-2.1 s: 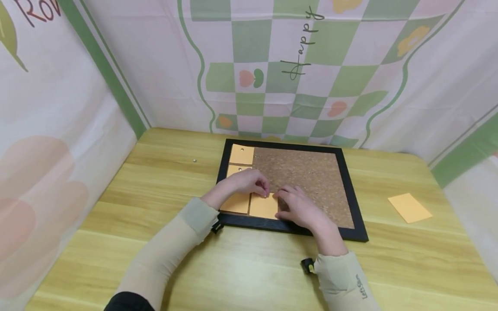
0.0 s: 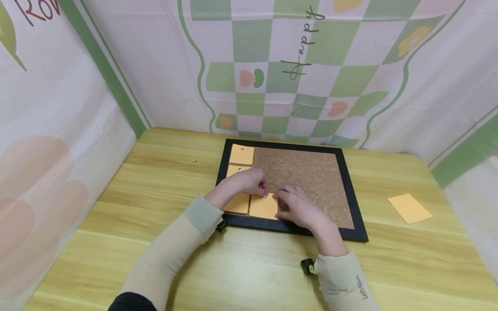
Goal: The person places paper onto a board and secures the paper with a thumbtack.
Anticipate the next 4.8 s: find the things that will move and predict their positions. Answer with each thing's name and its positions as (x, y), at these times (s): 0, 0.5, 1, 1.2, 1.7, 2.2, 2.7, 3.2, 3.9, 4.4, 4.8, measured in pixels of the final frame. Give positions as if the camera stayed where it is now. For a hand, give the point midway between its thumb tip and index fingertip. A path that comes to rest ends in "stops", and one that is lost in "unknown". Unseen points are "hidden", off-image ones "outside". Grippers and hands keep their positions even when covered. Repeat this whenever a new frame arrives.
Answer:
right hand: (286, 207) (285, 206) (285, 206) (285, 206) (285, 207) (285, 206) (285, 207) (288, 205) (326, 193) (375, 187) (401, 189)

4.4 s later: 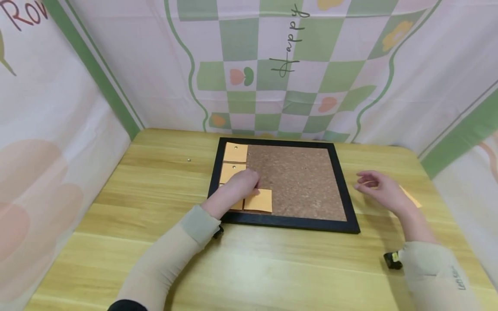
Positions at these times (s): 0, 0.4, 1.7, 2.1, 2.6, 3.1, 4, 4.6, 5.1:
orange square paper: (410, 198) (410, 198) (395, 198) (394, 198) (390, 195) (377, 176) (304, 173) (275, 171) (260, 172)
right hand: (365, 180) (391, 180) (409, 189) (410, 200) (413, 190) (403, 172) (325, 164) (298, 162) (281, 162)

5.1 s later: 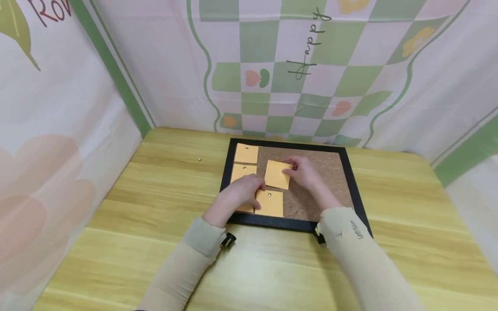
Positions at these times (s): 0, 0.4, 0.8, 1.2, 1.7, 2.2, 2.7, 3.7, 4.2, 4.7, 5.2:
left hand: (274, 199) (273, 199) (273, 199) (273, 199) (273, 199) (273, 199) (273, 199) (273, 195) (244, 163) (214, 153) (212, 155)
right hand: (293, 165) (286, 166) (285, 167) (283, 169) (282, 169) (283, 169) (280, 172) (283, 179) stops

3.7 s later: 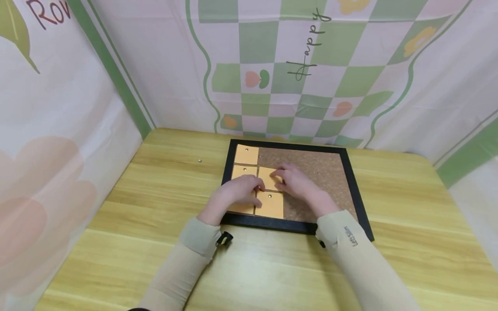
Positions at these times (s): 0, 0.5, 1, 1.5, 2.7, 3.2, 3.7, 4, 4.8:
small metal thumbtack: (200, 161) (200, 161) hidden hidden (201, 165) (208, 164) (214, 162) (217, 162) (224, 162)
left hand: (273, 197) (244, 165) (214, 154) (212, 156) (210, 162) (218, 162) (225, 162) (228, 163) (234, 162)

